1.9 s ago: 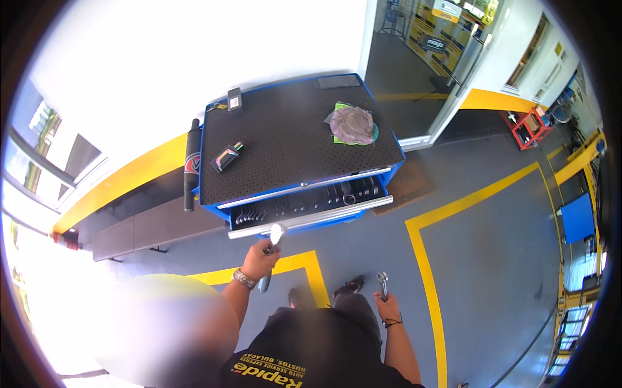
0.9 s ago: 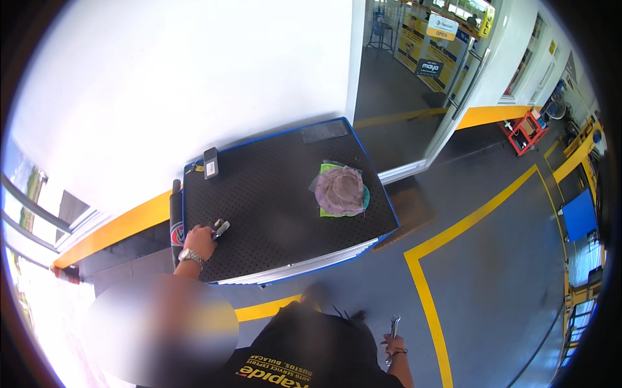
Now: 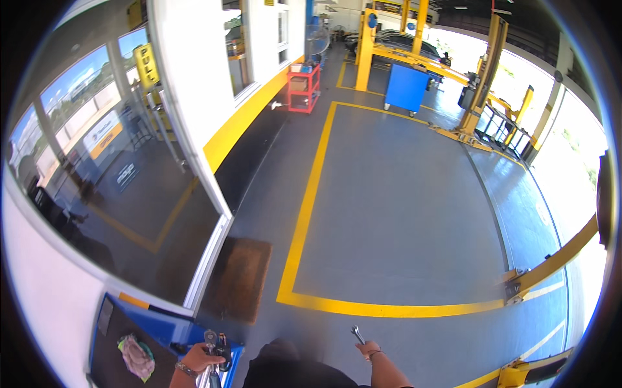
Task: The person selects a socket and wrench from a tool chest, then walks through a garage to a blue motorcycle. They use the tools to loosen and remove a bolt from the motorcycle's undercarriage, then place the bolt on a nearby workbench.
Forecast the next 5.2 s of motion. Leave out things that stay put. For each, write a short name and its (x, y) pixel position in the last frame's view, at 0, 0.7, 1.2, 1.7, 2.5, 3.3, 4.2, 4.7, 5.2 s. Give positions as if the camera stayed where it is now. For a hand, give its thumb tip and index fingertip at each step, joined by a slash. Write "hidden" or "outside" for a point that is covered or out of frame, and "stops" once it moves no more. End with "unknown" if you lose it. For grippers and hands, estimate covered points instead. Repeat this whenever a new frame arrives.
ratchet wrench with blue handle: (212, 361) (303, 221) (324, 167) (327, 133) (339, 102) (342, 78) (334, 68) (332, 64) (331, 60)
bunch of steel combination wrenches: (361, 339) (400, 298) (396, 179) (394, 157) (386, 101) (379, 93) (358, 74) (354, 62) (359, 65)
black box vape with iridescent tip: (224, 353) (310, 218) (330, 164) (330, 132) (342, 99) (344, 76) (335, 67) (334, 63) (332, 59)
left hand: (223, 360)/(222, 351) (308, 224)/(305, 225) (329, 168)/(327, 170) (332, 136)/(329, 138) (343, 102)/(341, 104) (344, 78)/(343, 80) (335, 68)/(333, 69) (336, 60)/(334, 62) (333, 60)/(332, 61)
right hand: (356, 344)/(363, 351) (393, 301)/(395, 311) (393, 179)/(397, 189) (391, 156)/(397, 164) (385, 102)/(387, 105) (377, 92)/(380, 95) (356, 72)/(358, 76) (353, 61)/(355, 64) (357, 64)/(360, 66)

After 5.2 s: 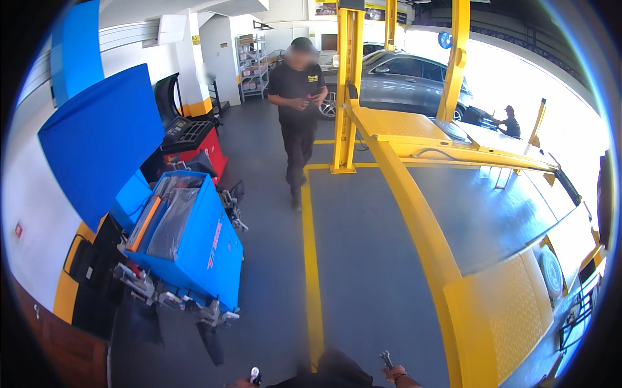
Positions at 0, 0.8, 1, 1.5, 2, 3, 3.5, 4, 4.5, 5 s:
ratchet wrench with blue handle: (254, 377) (266, 205) (262, 173) (255, 129) (239, 110) (251, 88) (263, 78) (270, 70) (280, 66) (287, 64)
bunch of steel combination wrenches: (388, 362) (327, 218) (307, 188) (285, 129) (271, 106) (273, 82) (279, 76) (276, 69) (285, 66) (298, 63)
black box vape with iridescent tip: (258, 380) (271, 200) (268, 170) (261, 127) (242, 110) (253, 87) (267, 78) (272, 70) (283, 66) (296, 63)
left hand: (263, 381)/(260, 379) (272, 201)/(271, 203) (269, 170)/(270, 172) (260, 126)/(261, 127) (241, 108)/(241, 110) (253, 87)/(252, 88) (266, 77)/(267, 78) (272, 70)/(272, 70) (282, 65)/(283, 66) (288, 63)/(288, 64)
right hand: (381, 369)/(389, 373) (322, 222)/(328, 229) (303, 190)/(308, 196) (282, 128)/(285, 135) (268, 106)/(270, 111) (272, 82)/(272, 82) (277, 76)/(277, 77) (274, 69)/(273, 71) (282, 65)/(284, 66) (295, 63)/(296, 64)

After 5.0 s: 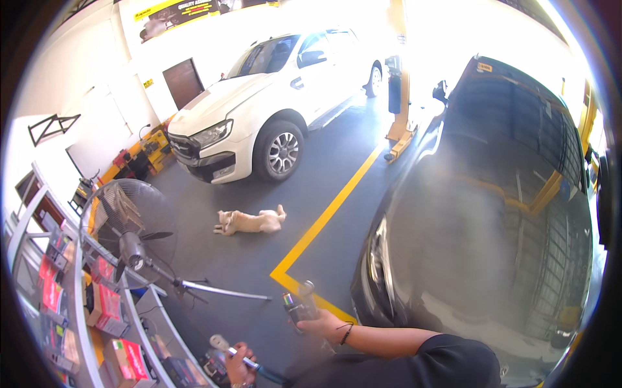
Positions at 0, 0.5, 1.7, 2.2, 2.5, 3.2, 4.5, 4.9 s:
ratchet wrench with blue handle: (245, 360) (236, 214) (307, 131) (331, 110) (341, 101) (360, 85) (386, 71) (393, 64)
bunch of steel combination wrenches: (311, 303) (321, 202) (350, 106) (364, 88) (369, 85) (388, 74) (403, 64) (404, 61)
black box vape with iridescent tip: (297, 313) (311, 201) (345, 106) (361, 87) (366, 86) (386, 73) (401, 64) (402, 62)
left hand: (244, 348)/(242, 348) (242, 204)/(242, 208) (312, 131)/(308, 134) (327, 121)/(325, 122) (336, 112)/(335, 112) (364, 86)/(363, 86) (388, 71)/(387, 72) (396, 64)/(395, 64)
right hand: (300, 325)/(296, 317) (311, 203)/(313, 206) (346, 105)/(346, 108) (361, 86)/(361, 89) (365, 84)/(365, 87) (387, 72)/(387, 74) (402, 63)/(402, 65) (402, 61)/(403, 62)

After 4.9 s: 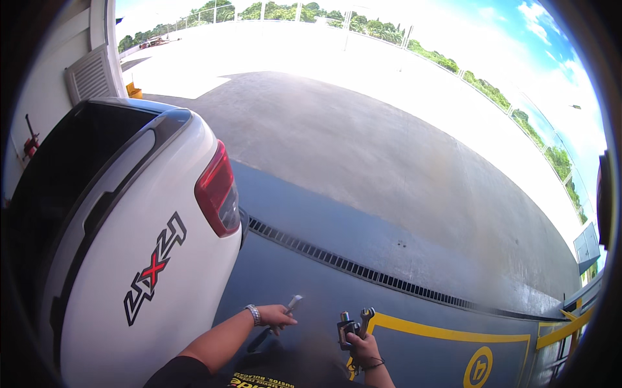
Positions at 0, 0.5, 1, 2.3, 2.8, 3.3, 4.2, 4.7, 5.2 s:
ratchet wrench with blue handle: (275, 323) (295, 196) (251, 134) (210, 75) (195, 68) (178, 64) (160, 67) (151, 67) (138, 70)
bunch of steel combination wrenches: (361, 339) (343, 176) (286, 110) (222, 67) (200, 60) (182, 60) (164, 62) (164, 63) (147, 71)
black box vape with iridescent tip: (347, 333) (333, 182) (282, 118) (218, 68) (198, 62) (179, 62) (160, 65) (151, 66) (138, 70)
left hand: (295, 323)/(288, 325) (299, 185)/(300, 188) (256, 128)/(256, 126) (212, 72)/(213, 73) (196, 65)/(197, 66) (180, 62)/(180, 62) (160, 66)/(160, 66) (151, 66)/(151, 67) (138, 70)/(138, 70)
right hand: (349, 334)/(347, 332) (334, 180)/(333, 185) (286, 115)/(285, 119) (218, 68)/(217, 70) (197, 61)/(198, 63) (180, 61)/(180, 62) (161, 63)/(162, 64) (162, 64)/(162, 65) (147, 71)/(149, 71)

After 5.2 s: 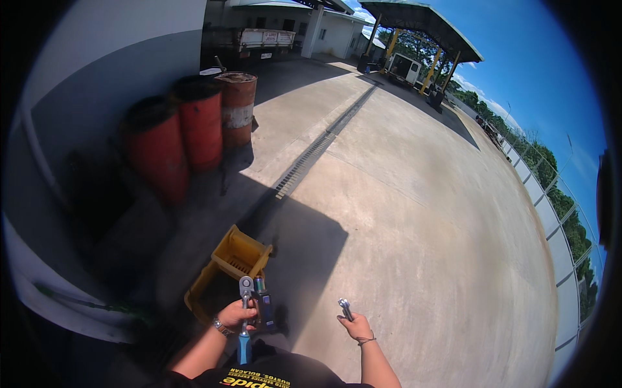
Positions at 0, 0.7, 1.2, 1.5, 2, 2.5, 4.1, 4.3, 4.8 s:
ratchet wrench with blue handle: (245, 319) (314, 167) (303, 117) (302, 106) (294, 93) (278, 78) (216, 59) (210, 59) (194, 56)
bunch of steel combination wrenches: (348, 313) (381, 250) (366, 147) (348, 127) (327, 105) hidden (233, 71) (226, 70) (213, 69)
black box vape with iridescent tip: (262, 307) (324, 159) (307, 114) (306, 103) (296, 91) (280, 76) (216, 58) (209, 59) (194, 55)
left hand: (254, 309)/(263, 305) (322, 158)/(322, 163) (309, 112)/(309, 115) (305, 101)/(306, 106) (296, 90)/(295, 92) (279, 76)/(278, 78) (216, 58)/(216, 59) (210, 58)/(209, 59) (194, 55)/(194, 56)
right hand: (340, 321)/(347, 327) (367, 248)/(371, 255) (365, 147)/(368, 150) (349, 158)/(354, 163) (326, 107)/(330, 109) (309, 100)/(313, 102) (232, 70)/(235, 72) (226, 69)/(228, 70) (212, 70)/(214, 71)

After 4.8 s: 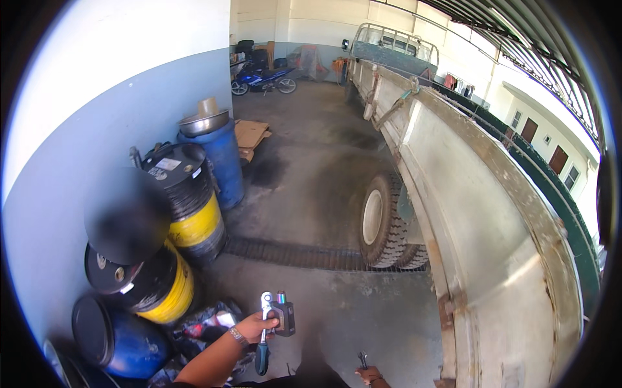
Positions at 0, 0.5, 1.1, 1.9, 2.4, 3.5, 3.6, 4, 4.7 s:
ratchet wrench with blue handle: (264, 332) (264, 221) (290, 137) (281, 109) (298, 90) (292, 74) (293, 73) (287, 70) (299, 64)
bunch of steel combination wrenches: (364, 364) (366, 249) (355, 208) (338, 131) hidden hidden (322, 95) (314, 82) (325, 82)
black box vape with iridescent tip: (283, 316) (266, 205) (295, 131) (281, 107) (301, 88) (294, 73) (294, 72) (287, 69) (300, 64)
left hand: (277, 321)/(278, 319) (266, 208)/(264, 209) (294, 131)/(294, 133) (282, 106)/(282, 108) (301, 87)/(301, 90) (294, 72)/(294, 74) (294, 71)/(294, 73) (287, 69)/(286, 70) (300, 63)/(300, 64)
right hand: (354, 368)/(356, 375) (361, 254)/(367, 262) (349, 209)/(351, 215) (335, 133)/(338, 136) (334, 126)/(335, 128) (319, 97)/(321, 98) (319, 95)/(322, 96) (313, 82)/(315, 83) (323, 82)/(325, 83)

